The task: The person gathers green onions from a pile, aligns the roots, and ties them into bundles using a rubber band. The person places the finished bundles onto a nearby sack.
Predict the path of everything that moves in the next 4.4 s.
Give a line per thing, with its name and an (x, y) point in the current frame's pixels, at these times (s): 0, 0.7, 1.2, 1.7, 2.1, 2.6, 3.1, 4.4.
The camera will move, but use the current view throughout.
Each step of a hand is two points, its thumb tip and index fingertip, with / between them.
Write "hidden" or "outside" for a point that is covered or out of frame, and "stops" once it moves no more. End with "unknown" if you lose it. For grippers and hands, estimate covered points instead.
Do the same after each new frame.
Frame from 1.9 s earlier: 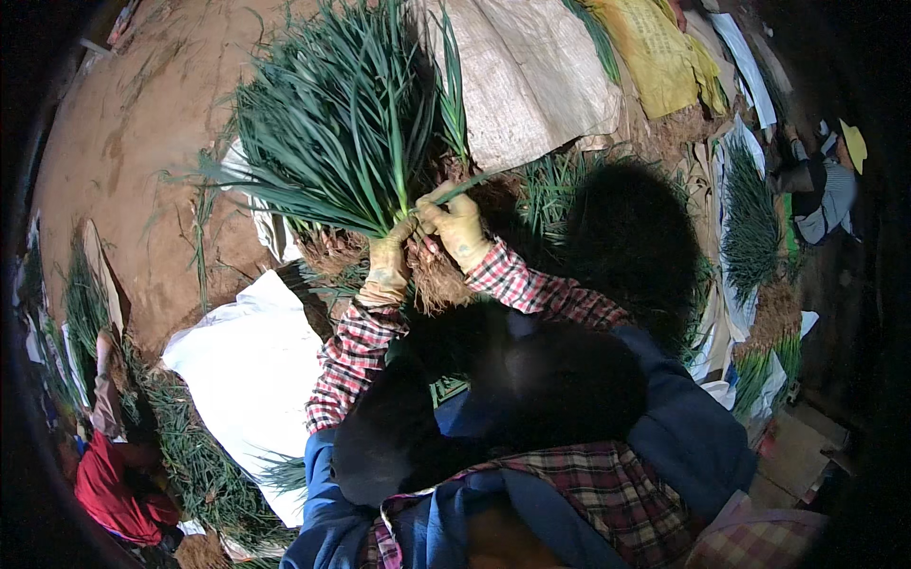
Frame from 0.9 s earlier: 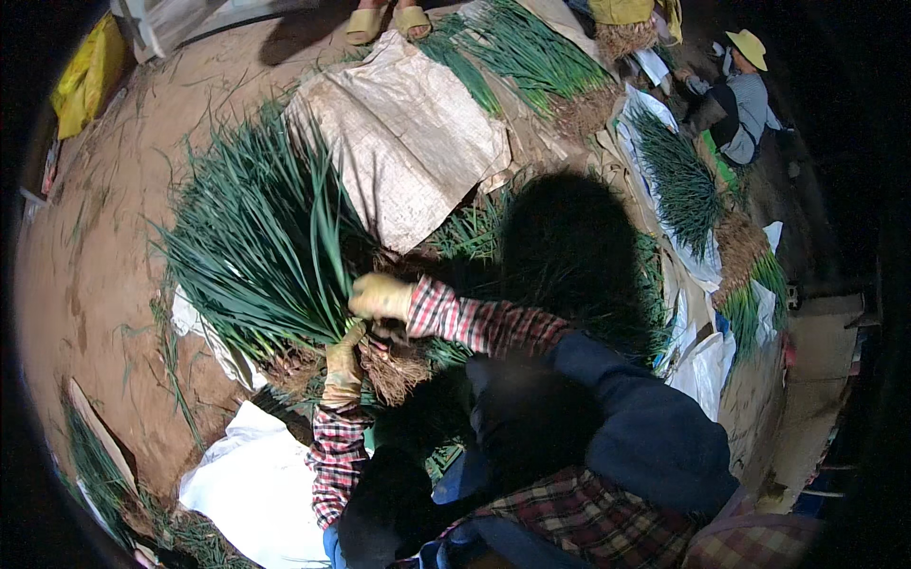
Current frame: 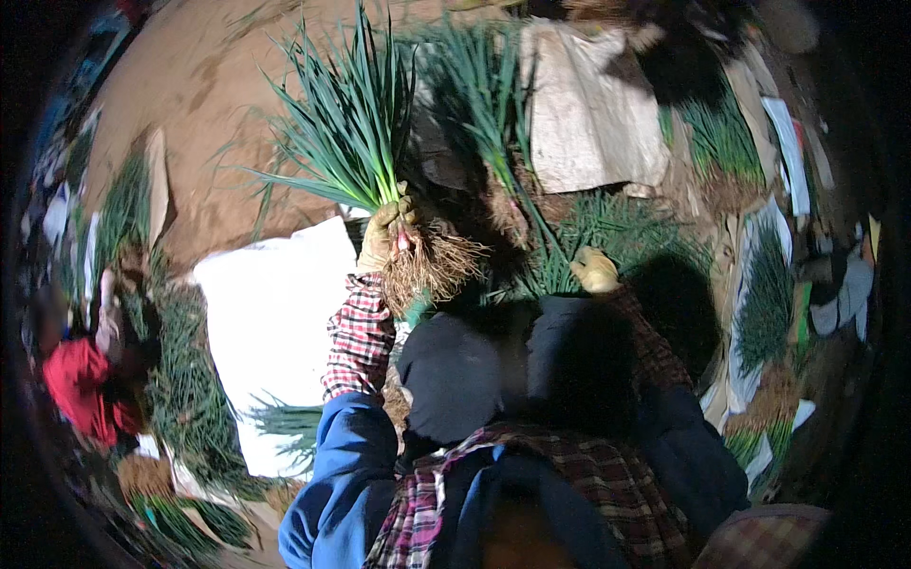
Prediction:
bunch of green onions: (373, 171) (311, 410) (318, 401) (305, 365) stops
bunch of green onions: hidden hidden hidden hidden (503, 134) (486, 148) (481, 167) (475, 172)
left hand: (386, 209)/(398, 193) (346, 390)/(346, 382) (343, 393)/(346, 396) (484, 199)/(479, 193) (511, 176)/(511, 181) (503, 197)/(509, 202) (495, 217)/(497, 226) (482, 212)/(490, 223)
right hand: (570, 262)/(579, 254) (651, 349)/(649, 338) (670, 342)/(672, 333) (519, 199)/(533, 201) (512, 179)/(521, 186) (514, 173)/(506, 174) (493, 207)/(494, 204) (484, 199)/(481, 202)

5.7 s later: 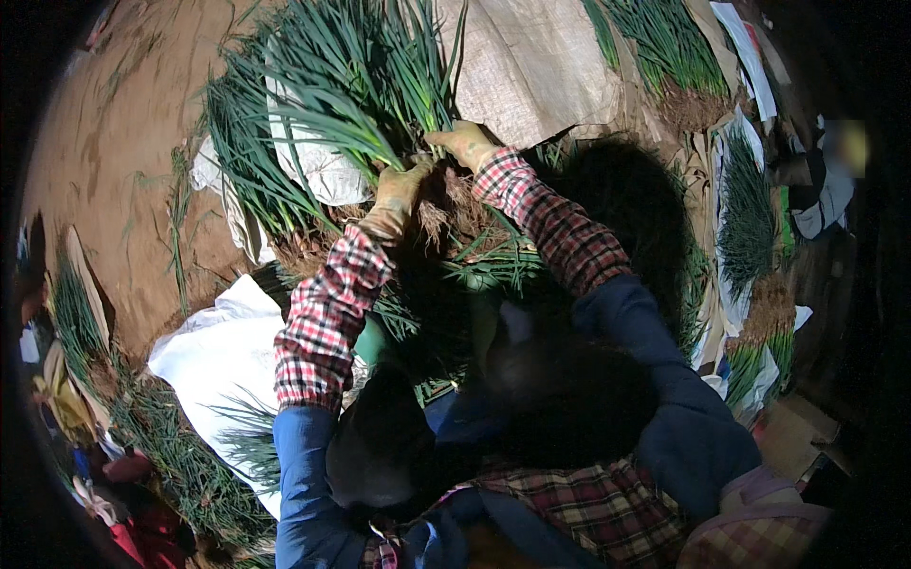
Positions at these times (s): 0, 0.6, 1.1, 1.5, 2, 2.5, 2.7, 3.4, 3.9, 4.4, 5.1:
bunch of green onions: (370, 139) (395, 167) (388, 171) (380, 176) (377, 174) (373, 177) (379, 178) (305, 193) (336, 192) (370, 193) (309, 179)
left hand: (433, 161)/(425, 166) (440, 205)/(436, 200) (427, 217)/(423, 208) (397, 216)/(403, 219) (388, 215)/(398, 219) (388, 211)/(393, 218) (389, 217)/(392, 221) (336, 225)/(349, 215) (393, 212)/(401, 209) (413, 236)/(413, 235) (350, 197)/(357, 199)
right hand: (431, 136)/(453, 135) (463, 152)/(462, 160) (417, 194)/(418, 197) (562, 144)/(556, 146) (410, 189)/(417, 209) (465, 253)/(472, 256) (422, 230)/(427, 226) (470, 139)/(475, 139) (433, 137)/(442, 129) (418, 233)/(416, 230) (390, 171)/(406, 158)

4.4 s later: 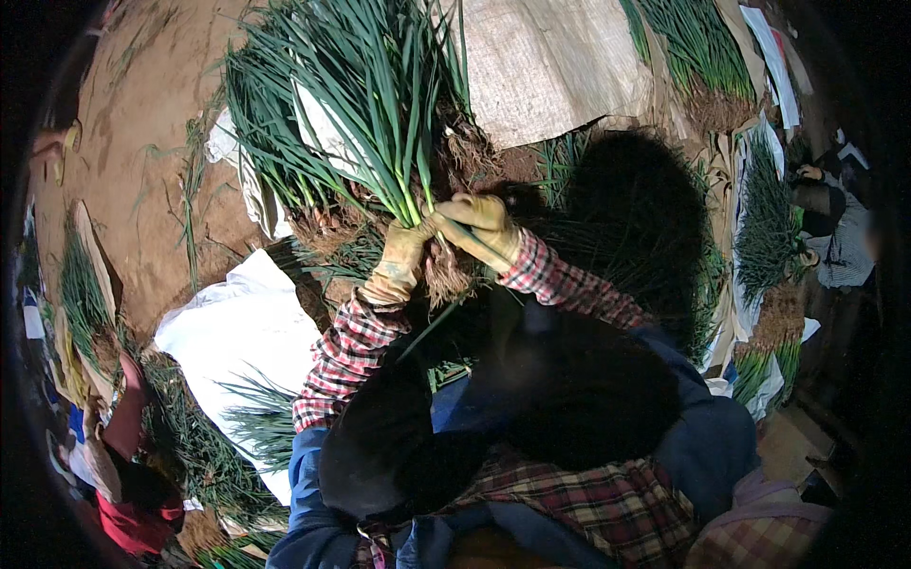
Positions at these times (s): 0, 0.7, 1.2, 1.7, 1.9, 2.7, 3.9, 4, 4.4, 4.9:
bunch of green onions: (393, 171) (328, 154) (350, 159) (342, 159) (338, 150) (353, 169) (360, 177) (360, 172) (354, 168) (365, 182)
left hand: (436, 217)/(435, 216) (371, 174)/(378, 177) (398, 183)/(400, 191) (391, 186)/(385, 189) (383, 173)/(381, 174) (387, 195)/(393, 195) (409, 202)/(404, 202) (410, 201)/(405, 200) (389, 202)/(391, 191) (403, 217)/(406, 215)
right hand: (443, 215)/(442, 212) (414, 148)/(430, 136) (392, 165)/(395, 166) (415, 187)/(423, 177) (407, 192)/(419, 183) (416, 162)/(411, 177) (418, 185)/(410, 187) (389, 196)/(386, 191) (370, 214)/(375, 200) (424, 140)/(416, 143)

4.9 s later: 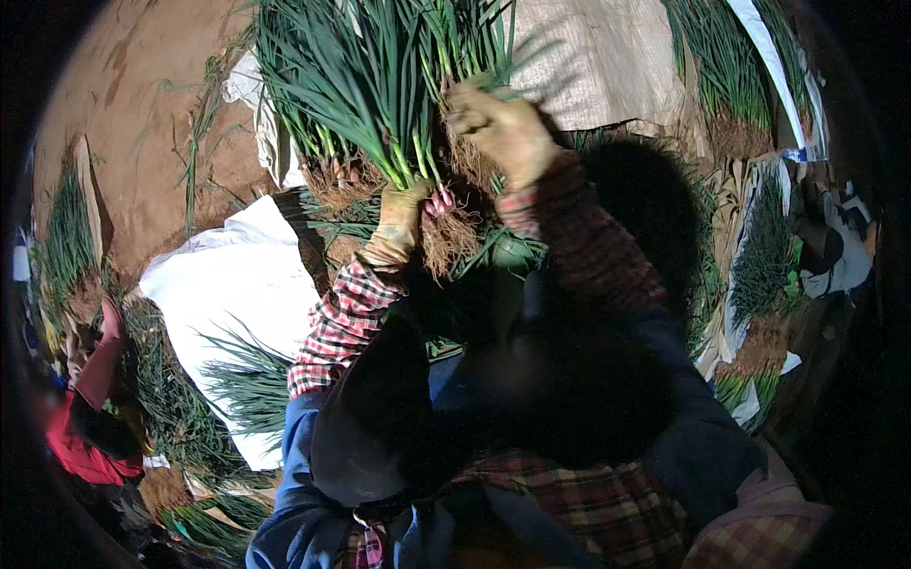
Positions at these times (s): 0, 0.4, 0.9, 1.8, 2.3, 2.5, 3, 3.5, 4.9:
bunch of green onions: (391, 139) (383, 137) (360, 147) (353, 118) (376, 138) (374, 148) (368, 139) (299, 133) (380, 124)
left hand: (425, 182)/(428, 180) (411, 175)/(420, 189) (406, 190)/(418, 189) (405, 149)/(412, 155) (425, 170)/(424, 174) (414, 174)/(414, 174) (409, 174)/(412, 169) (353, 157)/(363, 151) (433, 163)/(434, 167)
right hand: (470, 105)/(458, 107) (469, 188)/(473, 186) (396, 166)/(391, 169) (420, 85)/(448, 67) (441, 137)/(432, 147) (479, 82)/(465, 98) (433, 140)/(425, 154) (435, 115)/(463, 98) (496, 100)/(491, 93)

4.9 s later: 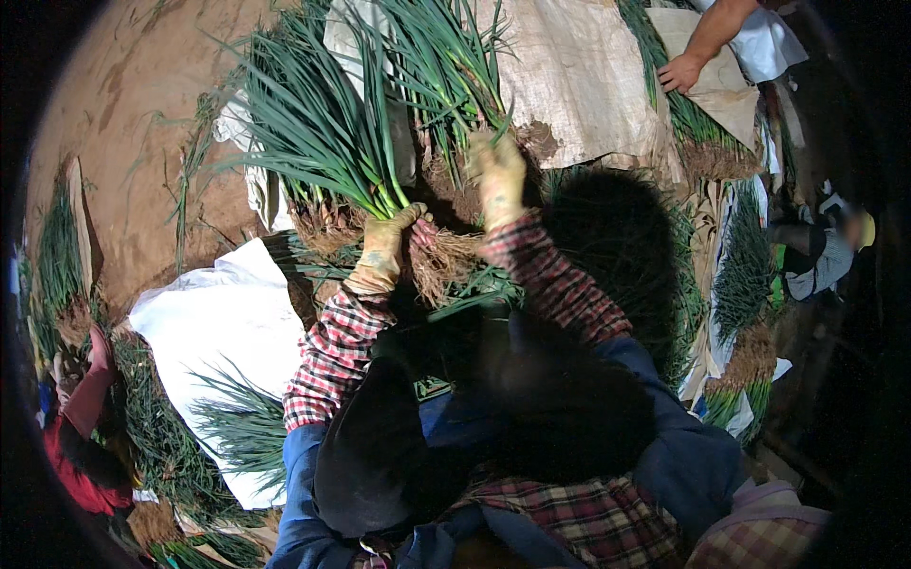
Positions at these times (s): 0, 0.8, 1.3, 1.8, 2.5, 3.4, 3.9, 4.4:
bunch of green onions: (363, 171) (409, 120) (393, 159) (394, 162) (400, 158) (380, 150) (374, 159) (369, 156)
left hand: (414, 208)/(415, 212) (454, 152)/(459, 156) (440, 207)/(440, 203) (443, 214)/(440, 211) (434, 204)/(439, 213) (421, 183)/(428, 183) (419, 203)/(417, 199) (415, 192)/(420, 204)
right hand: (472, 145)/(467, 138) (458, 139)/(451, 144) (432, 166)/(432, 175) (434, 174)/(438, 179) (468, 175)/(464, 181) (450, 190)/(450, 188) (479, 157)/(475, 161) (520, 158)/(531, 136)

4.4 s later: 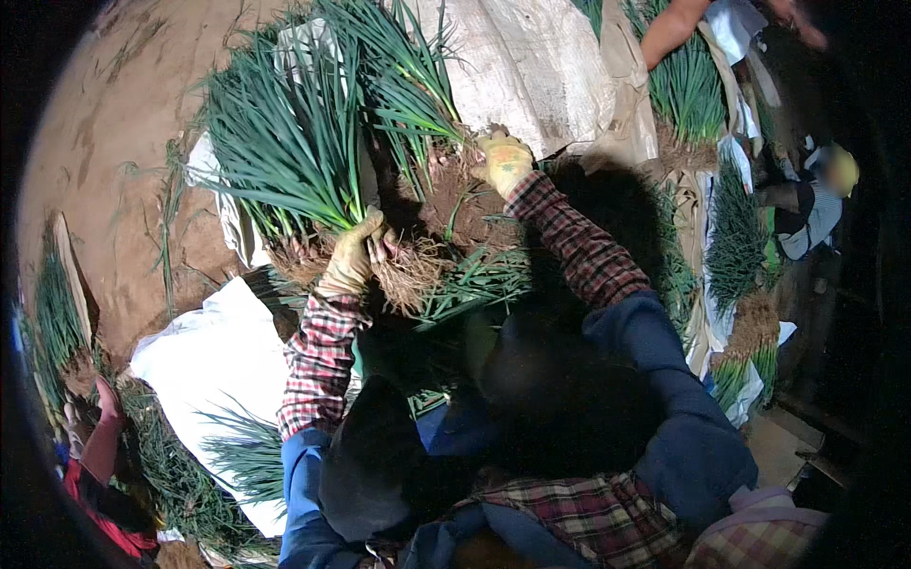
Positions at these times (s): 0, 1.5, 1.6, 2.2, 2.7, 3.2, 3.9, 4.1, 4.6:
bunch of green onions: (327, 185) (337, 197) (337, 199) (330, 199) (337, 206) (340, 190) (335, 217) (299, 216) (310, 194)
left hand: (376, 213)/(384, 224) (389, 228)/(403, 225) (387, 227)/(399, 223) (385, 232)/(386, 222) (373, 239)/(397, 227) (391, 218)/(392, 216) (373, 255)/(384, 243) (352, 245)/(358, 231) (360, 220)/(373, 212)
right hand: (479, 163)/(487, 138) (370, 205)/(373, 200) (371, 207)/(375, 203) (360, 226)/(348, 212) (414, 178)/(416, 176) (438, 185)/(440, 183) (423, 178)/(424, 176) (405, 185)/(420, 173) (531, 242)/(535, 233)

